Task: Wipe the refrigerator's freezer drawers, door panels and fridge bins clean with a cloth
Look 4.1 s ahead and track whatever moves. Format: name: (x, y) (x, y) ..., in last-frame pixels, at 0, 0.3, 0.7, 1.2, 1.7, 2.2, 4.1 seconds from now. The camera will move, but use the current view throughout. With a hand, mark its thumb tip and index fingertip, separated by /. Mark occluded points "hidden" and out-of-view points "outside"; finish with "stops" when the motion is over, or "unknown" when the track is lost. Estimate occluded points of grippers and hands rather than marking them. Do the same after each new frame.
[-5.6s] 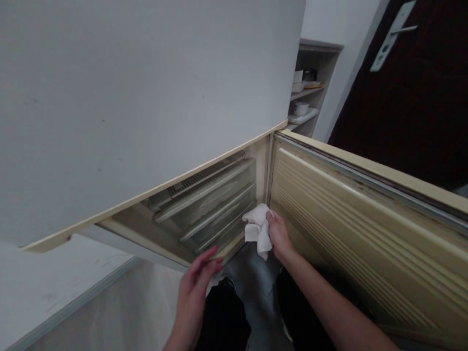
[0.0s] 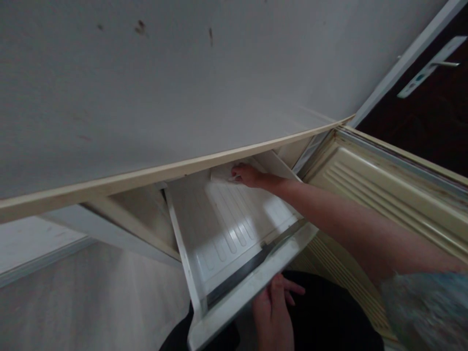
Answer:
white cloth: (223, 175) (246, 210) (233, 187) (223, 233) (203, 210) (228, 265) (297, 203)
translucent white freezer drawer: (233, 232) (233, 233) (235, 230) (243, 232) (240, 234) (240, 225) (234, 231)
right hand: (237, 180)/(233, 177) (262, 220)/(259, 219) (228, 183)/(224, 180) (239, 243)/(237, 243) (194, 186)/(190, 185) (211, 253)/(202, 259) (280, 182)/(279, 185)

